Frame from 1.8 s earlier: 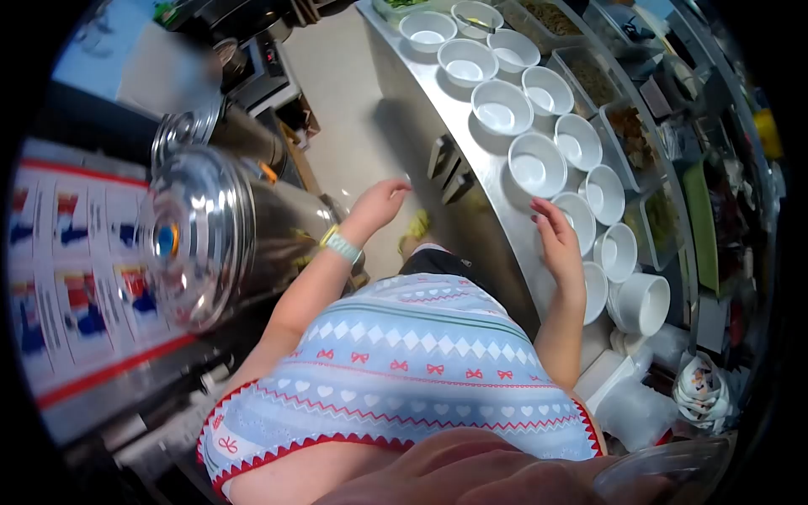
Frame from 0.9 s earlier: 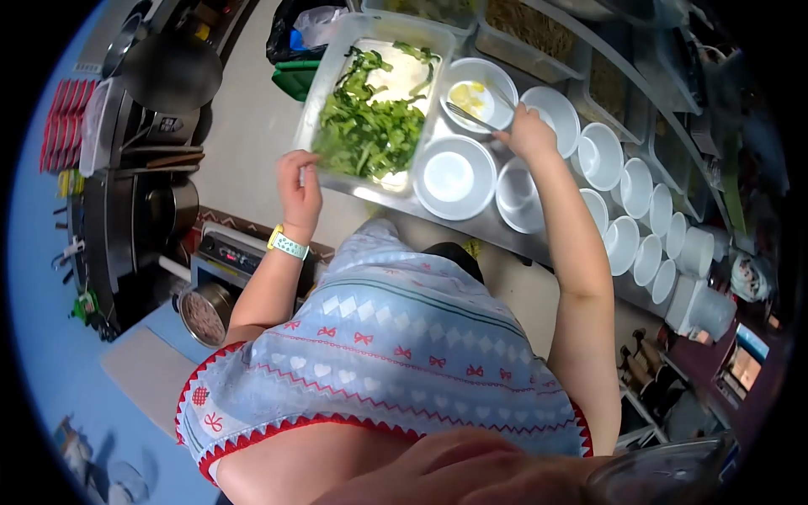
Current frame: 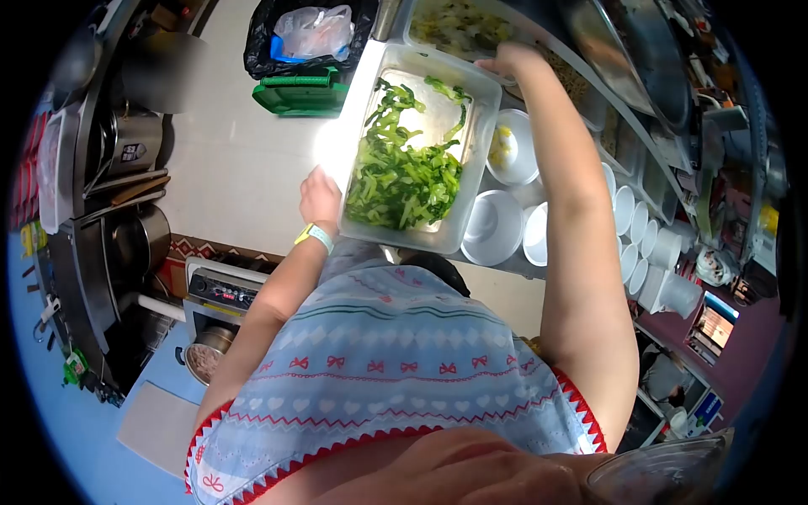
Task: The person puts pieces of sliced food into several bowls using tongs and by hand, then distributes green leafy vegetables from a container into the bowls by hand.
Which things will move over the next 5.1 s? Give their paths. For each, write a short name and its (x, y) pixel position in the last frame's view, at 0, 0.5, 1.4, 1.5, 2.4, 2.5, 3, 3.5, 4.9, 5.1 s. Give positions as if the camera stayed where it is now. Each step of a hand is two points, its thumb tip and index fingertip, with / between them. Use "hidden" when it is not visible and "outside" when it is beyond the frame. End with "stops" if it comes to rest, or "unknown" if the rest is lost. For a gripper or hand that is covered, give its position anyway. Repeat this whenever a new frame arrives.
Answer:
metal tongs: (473, 53) (462, 42) (458, 31) (463, 37) (496, 232) (498, 229) (499, 182) (460, 120) (511, 204) (530, 146)
left hand: (330, 177)/(322, 168) (337, 175)/(332, 166) (327, 176)/(321, 167) (325, 175)/(320, 166) (321, 166)/(315, 161) (316, 166)/(308, 161) (316, 166)/(307, 160) (332, 170)/(329, 167) (323, 159)/(317, 157) (325, 169)/(321, 163)
right hand: (477, 64)/(504, 66) (474, 57)/(475, 40) (472, 48)/(475, 40) (480, 54)/(486, 44) (515, 260)/(524, 243) (513, 258)/(522, 241) (521, 219)/(528, 199) (491, 119)/(491, 121) (527, 236)/(535, 218) (541, 185)/(557, 165)

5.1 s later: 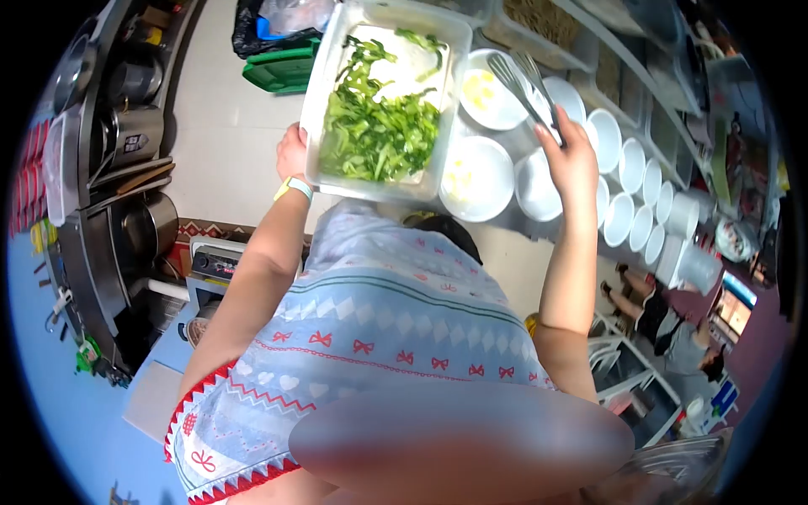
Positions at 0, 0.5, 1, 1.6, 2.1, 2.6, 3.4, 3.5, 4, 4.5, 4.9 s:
metal tongs: (528, 93) outside outside outside (528, 22) (574, 122) (567, 82) (526, 26) (475, 1) (561, 48) (567, 121)
portion of yellow food slices: hidden hidden hidden hidden (497, 3) (559, 110) stops
right hand: (538, 129)/(556, 108) outside (488, 7)/outside (505, 14)/(513, 5) (540, 46)/(546, 37) (572, 145)/(589, 137) (574, 114)/(584, 99) (541, 54)/(556, 36) (489, 4)/outside (578, 79)/(583, 67) (571, 149)/(582, 140)

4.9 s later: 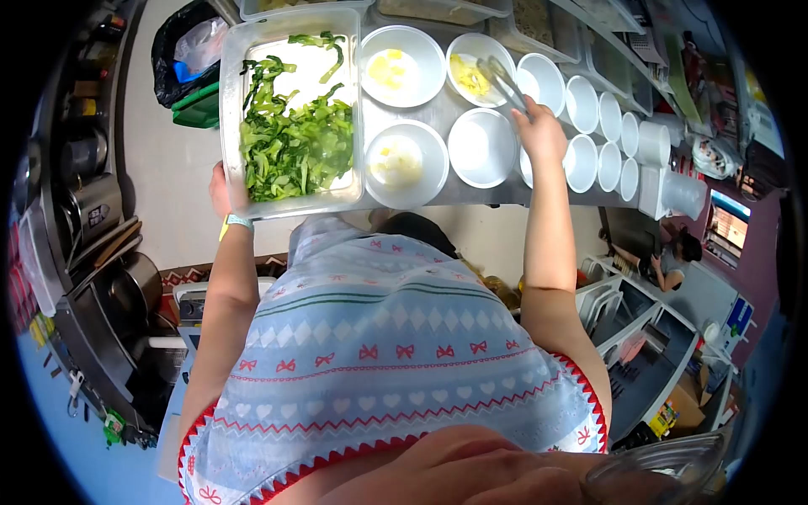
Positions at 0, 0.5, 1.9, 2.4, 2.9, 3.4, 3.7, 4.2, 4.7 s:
metal tongs: (505, 83) (425, 36) (484, 23) (506, 170) (491, 157) (505, 85) (494, 83) (511, 123) (446, 162)
portion of yellow food slices: hidden hidden (451, 10) (476, 151) stops
left hand: (235, 165)/(228, 163) (223, 167)/(220, 164) (251, 163)/(249, 160) (229, 158)/(226, 158) (223, 163)/(215, 160) (230, 161)/(228, 164) stops
right hand: (515, 113)/(526, 101) (445, 72)/(467, 44) (501, 52)/(507, 34) (518, 196)/(530, 182) (510, 179)/(513, 166) (522, 104)/(528, 92) (511, 102)/(515, 91) (528, 158)/(534, 142) (468, 189)/(471, 172)

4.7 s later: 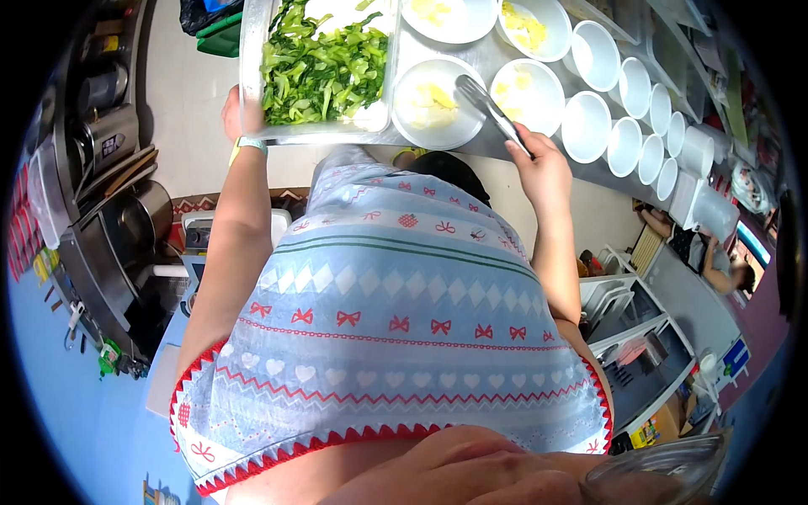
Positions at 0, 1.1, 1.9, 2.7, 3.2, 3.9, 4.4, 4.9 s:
metal tongs: (490, 111) (484, 126) outside outside outside outside (619, 52) (597, 69)
portion of yellow food slices: hidden hidden hidden hidden hidden outside (585, 33) (544, 37)
left hand: (249, 88)/(244, 87) (274, 86)/(265, 84) (253, 91)/(254, 90) (259, 94)/(255, 93) (257, 90)/(254, 87) (271, 73)/(260, 74) (219, 92)/(218, 95) (201, 105)/(199, 112)
right hand: (509, 144)/(516, 128) (508, 149)/(510, 131) outside outside outside outside (618, 87)/(625, 80) (609, 93)/(618, 85)

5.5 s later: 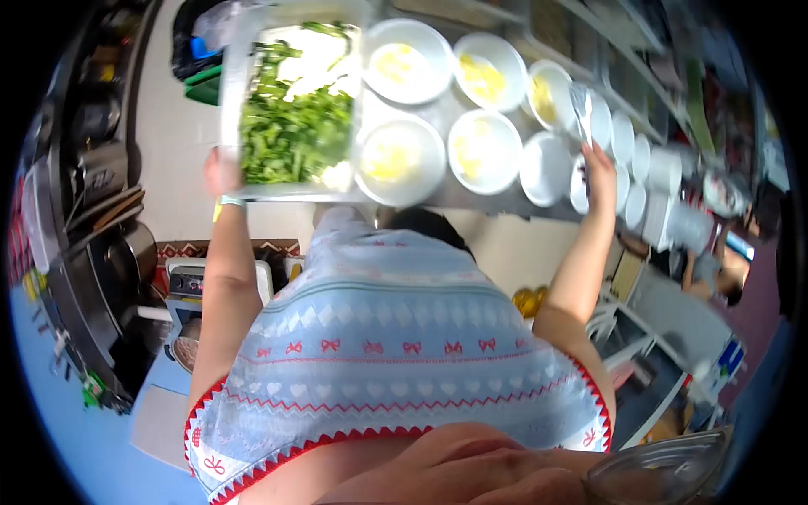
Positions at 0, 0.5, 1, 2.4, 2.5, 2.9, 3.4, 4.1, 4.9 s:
metal tongs: (583, 116) outside outside (611, 187) (610, 200) (600, 211) (587, 206) (598, 153) (582, 151)
portion of yellow food slices: (543, 97) (543, 97) (543, 97) (543, 97) (543, 97) (543, 97) (543, 97) (544, 110) (545, 124)
portion of yellow food slices: hidden hidden hidden (593, 146) (588, 161) (546, 175) (542, 167) (525, 177) (525, 177)
left hand: (225, 151)/(223, 151) (268, 154)/(266, 152) (258, 144)/(257, 146) (277, 144)/(274, 139) (274, 160)/(268, 155) (617, 276)/(621, 279) (635, 317)/(644, 310) (536, 252)/(544, 249) (515, 265)/(524, 262)
right hand: (583, 147)/(588, 143) outside outside (605, 215)/(608, 204) (605, 225)/(608, 217) (605, 228)/(609, 216) (596, 221)/(597, 210) (606, 165)/(605, 151) (598, 161)/(591, 148)

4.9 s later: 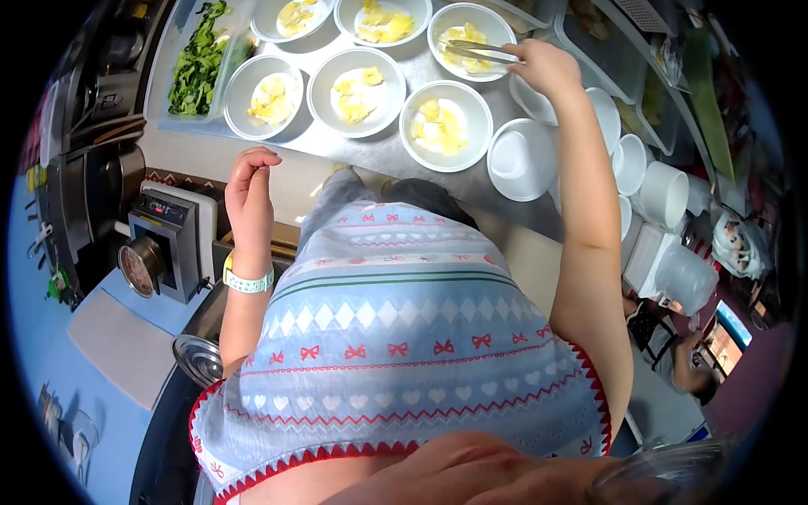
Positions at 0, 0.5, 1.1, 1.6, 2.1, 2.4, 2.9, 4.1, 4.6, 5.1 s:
metal tongs: (482, 52) (497, 50) outside outside outside outside outside (535, 70) (516, 65) (555, 102)
portion of yellow food slices: (463, 48) (436, 14) stops
portion of yellow food slices: hidden hidden hidden hidden hidden outside outside (506, 42) stops
left hand: (264, 168)/(275, 164) (251, 184)/(260, 178) (127, 110)/(130, 102) (139, 98)/(141, 94) (140, 89)/(144, 86) (140, 88)/(145, 84) (120, 99)/(123, 95) (138, 140)/(140, 136) (144, 128)/(144, 123) (147, 124)/(145, 119)
right hand: (514, 69)/(501, 51) (524, 75)/(533, 48) outside outside outside outside outside (537, 102)/(544, 95) (524, 93)/(535, 85) (549, 137)/(560, 124)

